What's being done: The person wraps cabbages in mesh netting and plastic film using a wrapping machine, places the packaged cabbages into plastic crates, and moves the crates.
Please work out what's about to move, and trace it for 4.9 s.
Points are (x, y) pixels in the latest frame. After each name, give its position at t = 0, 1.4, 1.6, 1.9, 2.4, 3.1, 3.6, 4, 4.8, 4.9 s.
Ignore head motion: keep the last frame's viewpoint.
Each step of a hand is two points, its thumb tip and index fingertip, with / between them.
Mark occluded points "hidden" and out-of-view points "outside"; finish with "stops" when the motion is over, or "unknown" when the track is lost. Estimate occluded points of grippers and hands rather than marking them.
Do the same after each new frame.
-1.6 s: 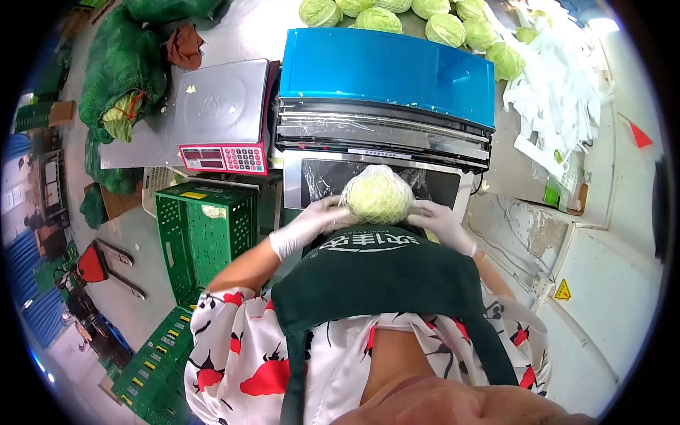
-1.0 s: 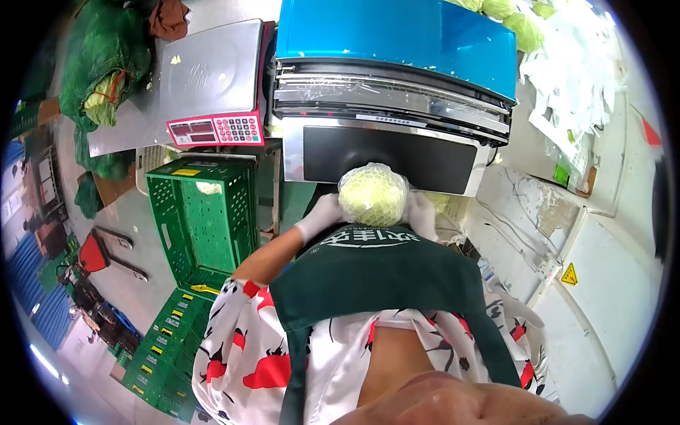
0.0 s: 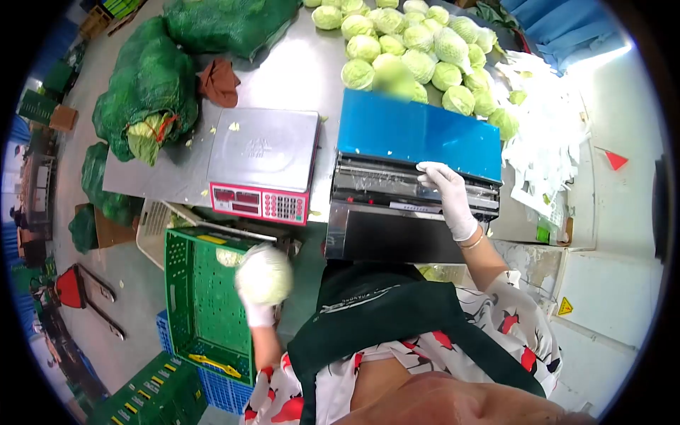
pair of cabbages in white netting: hidden (406, 25) (414, 21) (458, 88) (457, 143) (457, 143) (448, 133) (431, 247) (418, 238) (408, 260)
left hand: (244, 270)/(261, 254) (398, 26)/(375, 11) (403, 25)/(381, 10) (435, 120)/(411, 77) (379, 167)/(368, 131) (425, 159)/(420, 111) (432, 139)/(412, 112) (410, 236)/(396, 230) (369, 223)/(372, 212) (363, 243)/(366, 243)
right hand: (428, 170)/(419, 167) (408, 40)/(429, 31) (418, 38)/(438, 24) (469, 113)/(482, 83) (485, 177)/(510, 163) (518, 195)/(520, 173) (471, 154)/(473, 132) (467, 244)/(456, 236) (471, 235)/(467, 244) (459, 255)/(458, 260)

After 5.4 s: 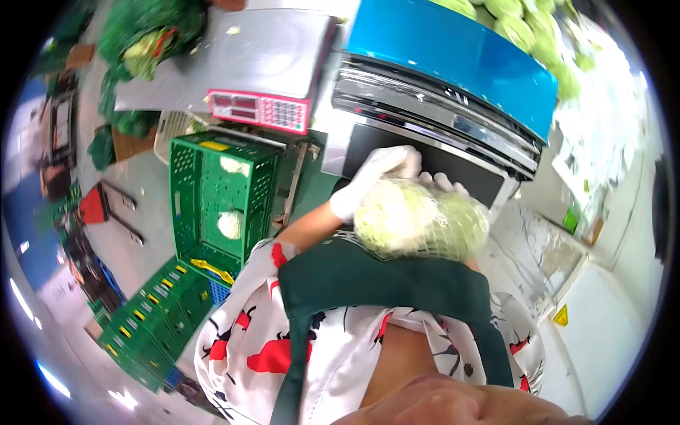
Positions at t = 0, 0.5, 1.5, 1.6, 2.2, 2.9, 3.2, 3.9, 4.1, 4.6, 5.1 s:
pair of cabbages in white netting: (421, 221) (287, 147) (235, 189) stops
single cabbage in white netting: hidden hidden outside outside outside (496, 79) (496, 79) (491, 64) (469, 161) (426, 182) (403, 199)
left hand: (398, 154)/(410, 172) (203, 209)/(233, 159) (198, 141)/(187, 142) (198, 127)/(187, 125) (313, 9)/outside (374, 89)/(354, 45) (407, 115)/(415, 96) (489, 81)/(472, 32) (463, 169)/(445, 122) (405, 199)/(403, 172) (374, 201)/(375, 200)
right hand: (457, 190)/(439, 187) (304, 172)/(301, 141) outside outside outside (524, 138)/(547, 141) (522, 156)/(521, 148) (504, 87)/(509, 58) (493, 172)/(493, 143) (466, 205)/(460, 200) (433, 214)/(429, 220)

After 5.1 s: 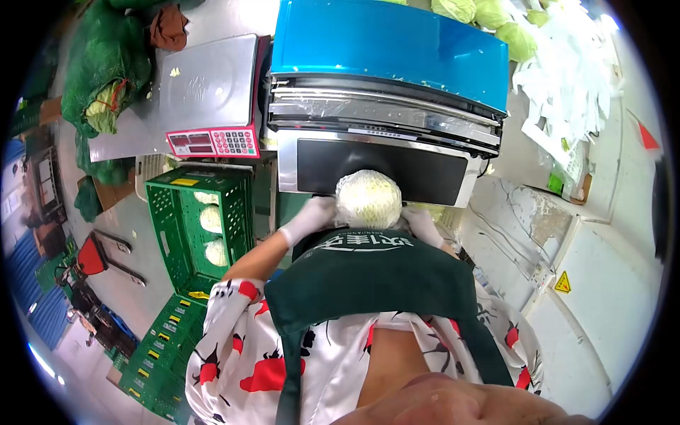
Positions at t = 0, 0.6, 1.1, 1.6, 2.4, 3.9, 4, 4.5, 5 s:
single cabbage in white netting: (368, 200) (352, 218) (187, 224) hidden hidden hidden hidden hidden (187, 227)
pair of cabbages in white netting: outside outside outside outside outside (421, 48) (417, 45) (416, 138) (387, 180)
left hand: (338, 208)/(339, 207) (313, 167)/(331, 149) (169, 230)/(174, 215) outside outside (361, 79)/(370, 4) (369, 75)/(373, 4) (364, 138)/(358, 113) (342, 181)/(335, 171)
right hand: (400, 209)/(398, 216) (343, 170)/(339, 153) (416, 16)/(419, 10) outside outside (468, 97)/(484, 41) (447, 87)/(465, 30) (459, 153)/(451, 140) (434, 190)/(418, 189)

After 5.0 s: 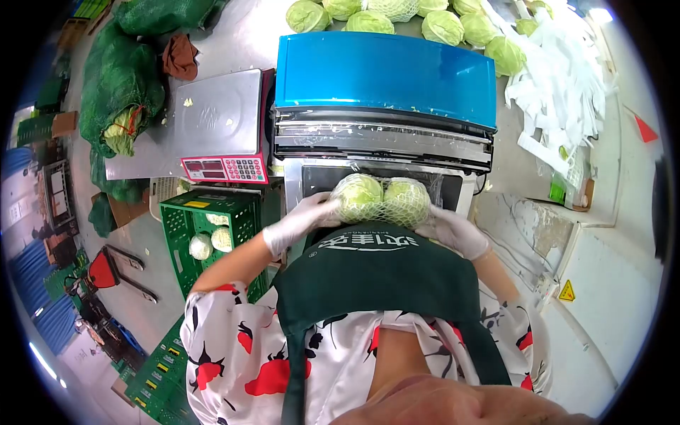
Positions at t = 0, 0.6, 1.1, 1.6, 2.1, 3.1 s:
pair of cabbages in white netting: (381, 202) (380, 225) (368, 261) (205, 253) (221, 270) (226, 255)
left hand: (340, 204)/(335, 195) (334, 224)/(339, 224) (339, 225)/(364, 216) (193, 270)/(202, 238) (214, 270)/(216, 265) (207, 233)/(197, 237)
right hand: (426, 209)/(413, 209) (414, 231)/(414, 230) (404, 203)/(377, 197) (243, 247)/(238, 226) (239, 244)/(241, 233) (270, 214)/(272, 203)

